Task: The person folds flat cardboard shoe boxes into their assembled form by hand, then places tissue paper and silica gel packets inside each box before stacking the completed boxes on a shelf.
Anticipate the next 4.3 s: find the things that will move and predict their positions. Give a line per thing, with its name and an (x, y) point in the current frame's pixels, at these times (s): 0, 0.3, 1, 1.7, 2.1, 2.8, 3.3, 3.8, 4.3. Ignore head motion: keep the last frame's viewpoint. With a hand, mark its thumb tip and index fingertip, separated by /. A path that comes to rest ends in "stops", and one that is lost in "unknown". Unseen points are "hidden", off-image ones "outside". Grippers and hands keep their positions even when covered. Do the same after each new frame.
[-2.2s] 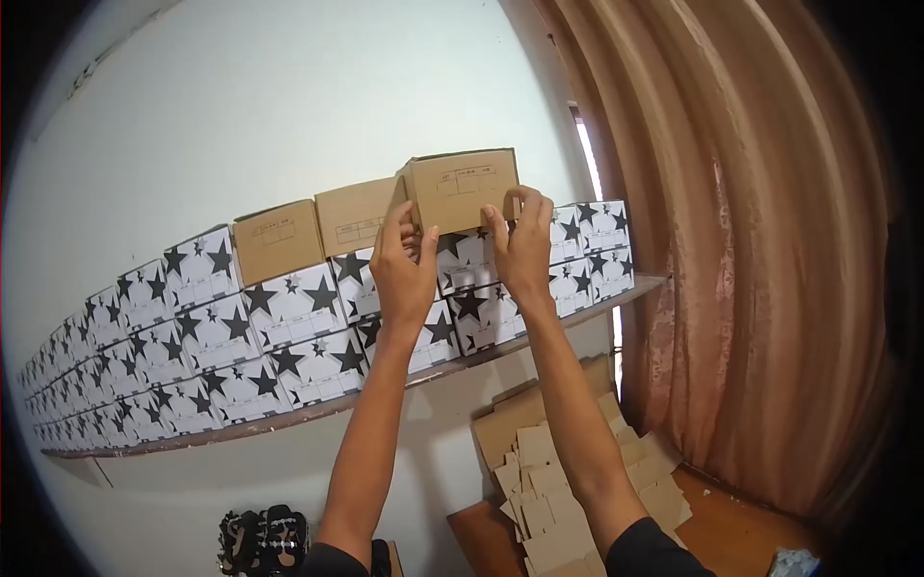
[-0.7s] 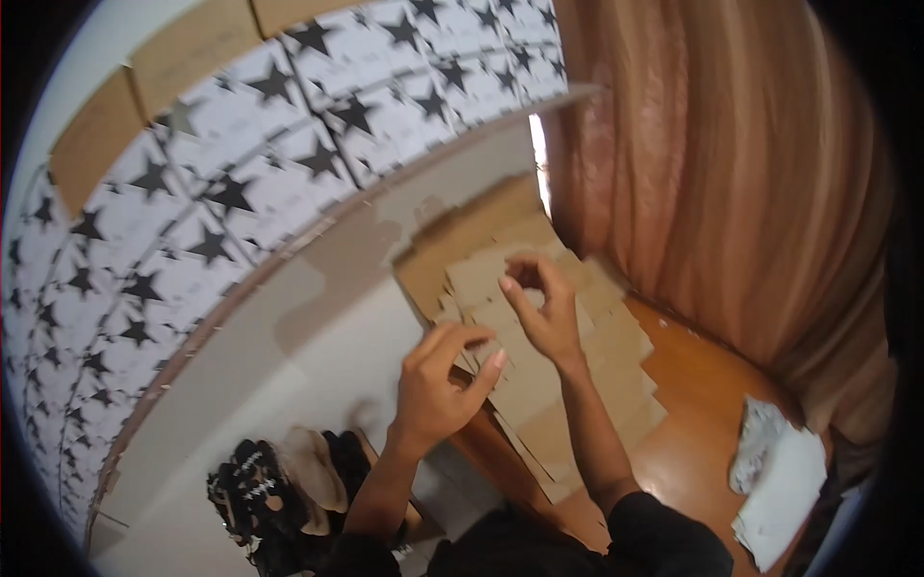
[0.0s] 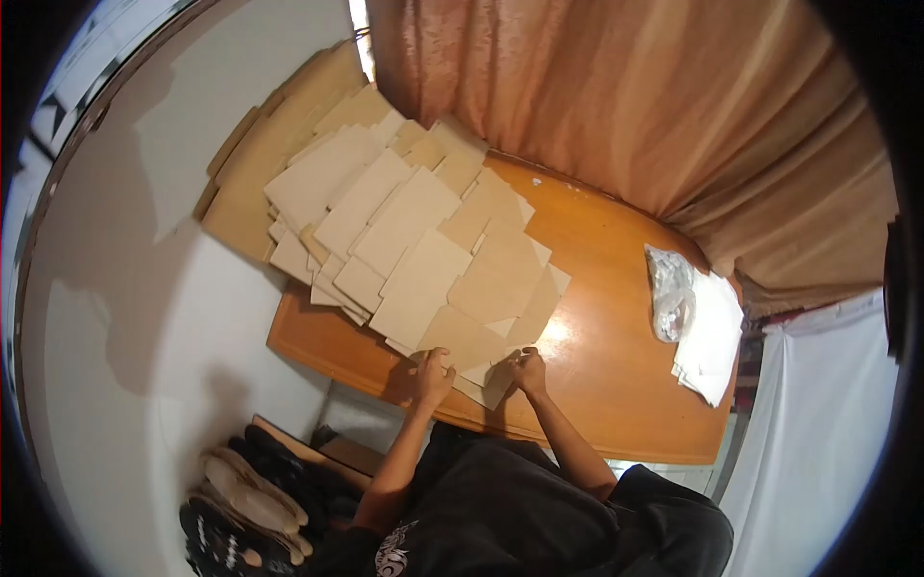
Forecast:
brown folding cardboard shoe box: (474, 300) (473, 299) (548, 284) (665, 408) (677, 408) (691, 356) (682, 353) (665, 354) (681, 354)
left hand: (454, 367)/(446, 351) (477, 369)/(473, 352) (536, 339)/(489, 315) (619, 425)/(617, 385) (678, 411)/(688, 364) (714, 395)/(691, 346) (678, 384)/(669, 346) (660, 344)/(649, 321) (668, 348)/(658, 320)
right hand: (510, 360)/(522, 351) (494, 357)/(503, 353) (541, 376)/(544, 373) (694, 450)/(720, 438) (662, 449)/(693, 418) (696, 380)/(720, 360) (695, 372)/(706, 359) (681, 387)/(697, 360) (701, 382)/(718, 359)

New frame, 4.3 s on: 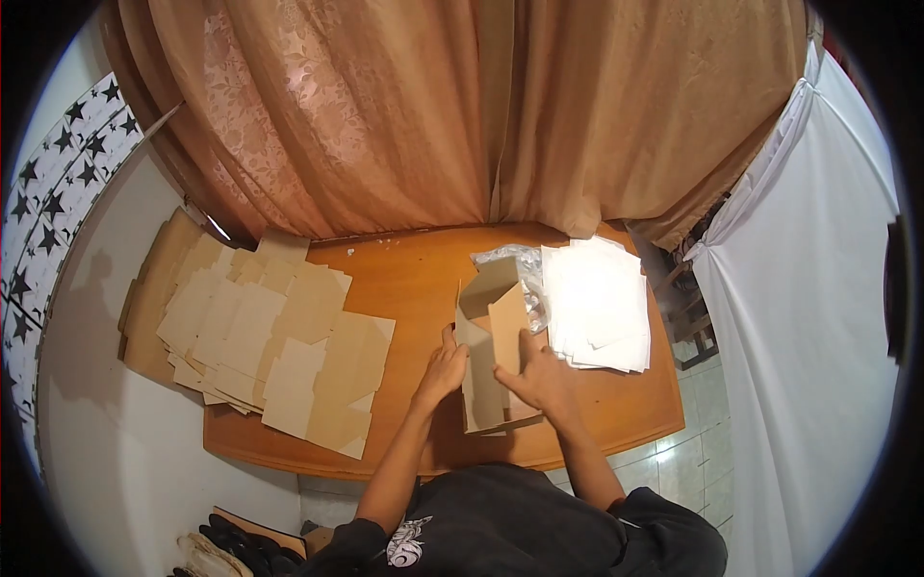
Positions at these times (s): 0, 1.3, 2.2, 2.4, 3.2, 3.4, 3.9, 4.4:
brown folding cardboard shoe box: (494, 346) (473, 369) (465, 370) (466, 371) (473, 369) (468, 366) (470, 375) (470, 380)
left hand: (462, 347)/(450, 325) (474, 374)/(452, 350) (472, 378)/(440, 356) (470, 378)/(442, 359) (476, 379)/(449, 357) (471, 377)/(444, 353) (471, 385)/(444, 361) (470, 385)/(445, 360)
right hand: (497, 368)/(530, 331) (478, 432)/(498, 366) (489, 411)/(491, 395) (483, 428)/(481, 414) (485, 400)/(485, 395) (480, 404)/(483, 392) (490, 336)/(495, 312) (473, 334)/(461, 328)

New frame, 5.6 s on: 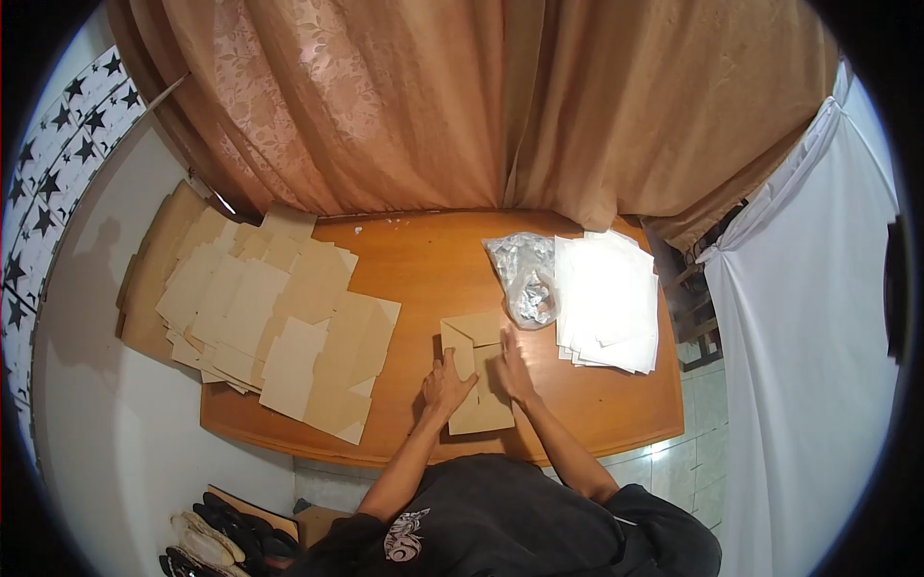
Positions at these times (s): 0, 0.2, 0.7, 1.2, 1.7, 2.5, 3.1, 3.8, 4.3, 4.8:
brown folding cardboard shoe box: (476, 372) (476, 371) (475, 368) (475, 377) (466, 332) (472, 358) (475, 358) (460, 356) stops
left hand: (477, 376)/(451, 350) (475, 375)/(448, 350) (474, 358)/(444, 337) (491, 333)/(462, 310) (433, 319)/(405, 299) (445, 414)/(412, 388) (439, 410)/(424, 392) (552, 387)/(548, 382) (617, 350)/(613, 342) (617, 350)/(617, 337)
right hand: (493, 355)/(511, 327) (490, 358)/(509, 327) (500, 396)/(518, 396) (503, 397)/(498, 412) (504, 373)/(538, 340) (511, 411)/(539, 379) (524, 394)/(539, 376) (597, 387)/(601, 379) (635, 356)/(636, 343) (627, 347)/(625, 341)

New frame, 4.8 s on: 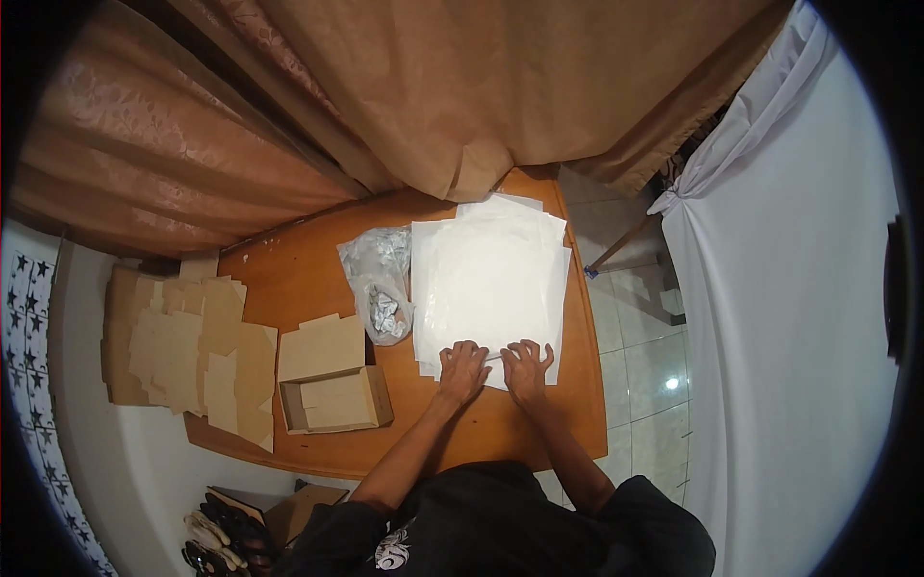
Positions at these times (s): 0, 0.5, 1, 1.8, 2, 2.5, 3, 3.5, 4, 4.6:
white tissue paper sheet: (491, 291) (487, 304) (354, 358) (336, 390) (314, 398) (348, 397) (358, 396) (354, 393) (338, 395) (338, 395)
left hand: (486, 369)/(485, 353) (465, 359)/(462, 354) (291, 386)/(294, 379) (281, 415)/(276, 412) (264, 412)/(255, 402) (326, 423)/(318, 389) (336, 421)/(329, 378) (331, 410)/(329, 383) (342, 398)/(344, 389) (338, 405)/(337, 398)
right hand: (506, 361)/(504, 353) (496, 381)/(537, 347) (433, 378)/(458, 359) (379, 393)/(390, 382) (345, 400)/(345, 382) (360, 415)/(350, 377) (367, 394)/(362, 372) (355, 404)/(357, 381) (386, 372)/(391, 364) (395, 336)/(398, 329)

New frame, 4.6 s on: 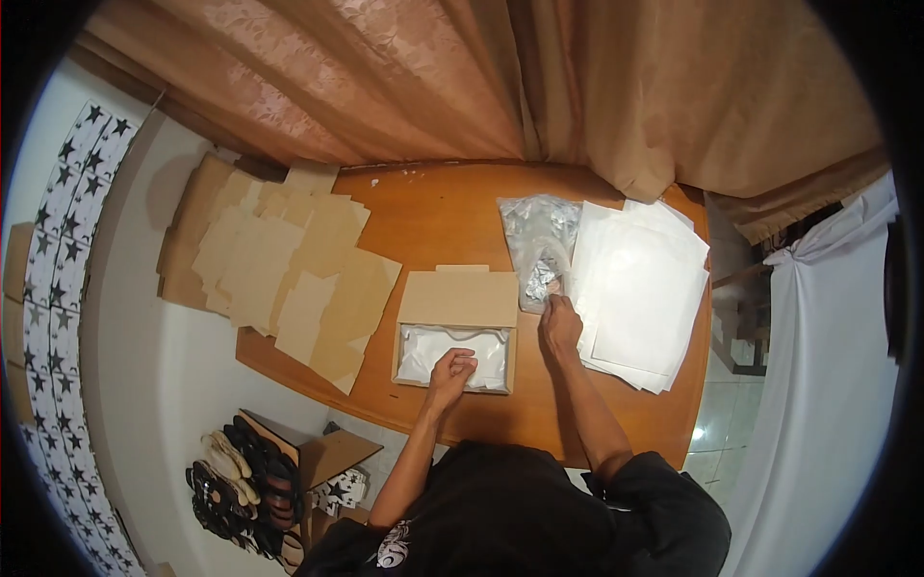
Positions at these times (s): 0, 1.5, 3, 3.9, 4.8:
brown folding cardboard shoe box: (456, 327) (424, 366) (426, 369) (448, 368) (189, 405)
left hand: (475, 362)/(472, 354) (372, 349)/(379, 339) (411, 394)/(413, 384) (475, 414)/(459, 405) (241, 458)/(230, 428)
right hand: (549, 306)/(552, 300) (505, 370)/(510, 358) (461, 402)/(456, 381) (491, 395)/(503, 373) (285, 434)/(261, 396)

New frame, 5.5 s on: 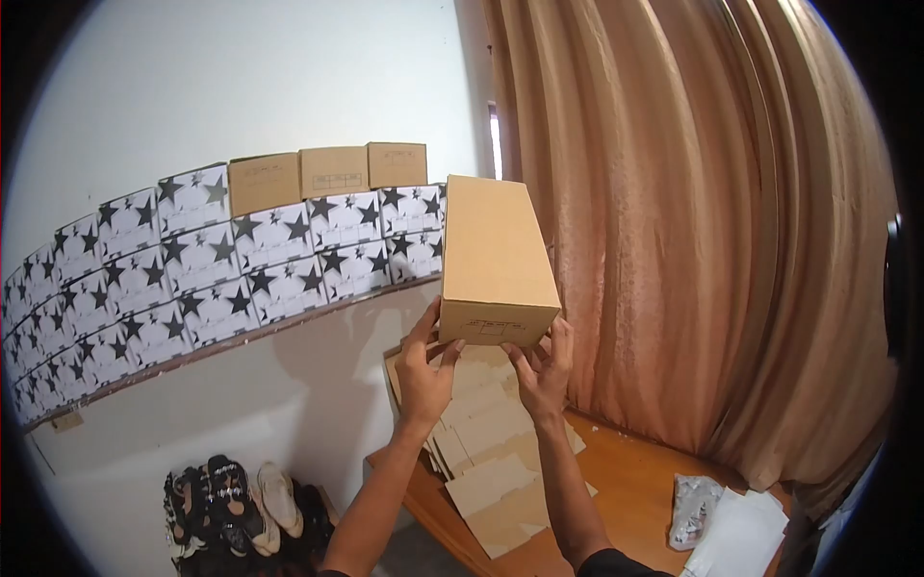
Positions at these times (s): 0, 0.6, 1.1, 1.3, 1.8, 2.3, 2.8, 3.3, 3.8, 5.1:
brown folding cardboard shoe box: (497, 263) (481, 174) (464, 161) (459, 158) (452, 164) hidden hidden hidden hidden hidden
brown folding cardboard shoe box: (502, 501) (502, 501) (502, 501) (502, 501) (502, 501) (502, 501) (514, 504) (517, 510) (536, 489) (615, 562)
left hand: (458, 343)/(435, 300) (450, 218)/(440, 188) (443, 179)/(432, 159) (446, 180)/(436, 158) (450, 200)/(441, 181) (485, 379)/(484, 370) (478, 512)/(477, 501) (490, 531)/(489, 510) (514, 473)/(515, 461) (597, 555)/(615, 528)
right hand: (508, 344)/(542, 307) (487, 224)/(514, 198) (476, 184)/(499, 167) (478, 180)/(495, 168) (453, 195)/(462, 183) (488, 364)/(490, 359) (527, 521)/(537, 518) (534, 527)/(540, 529) (528, 490)/(533, 489) (647, 559)/(672, 538)

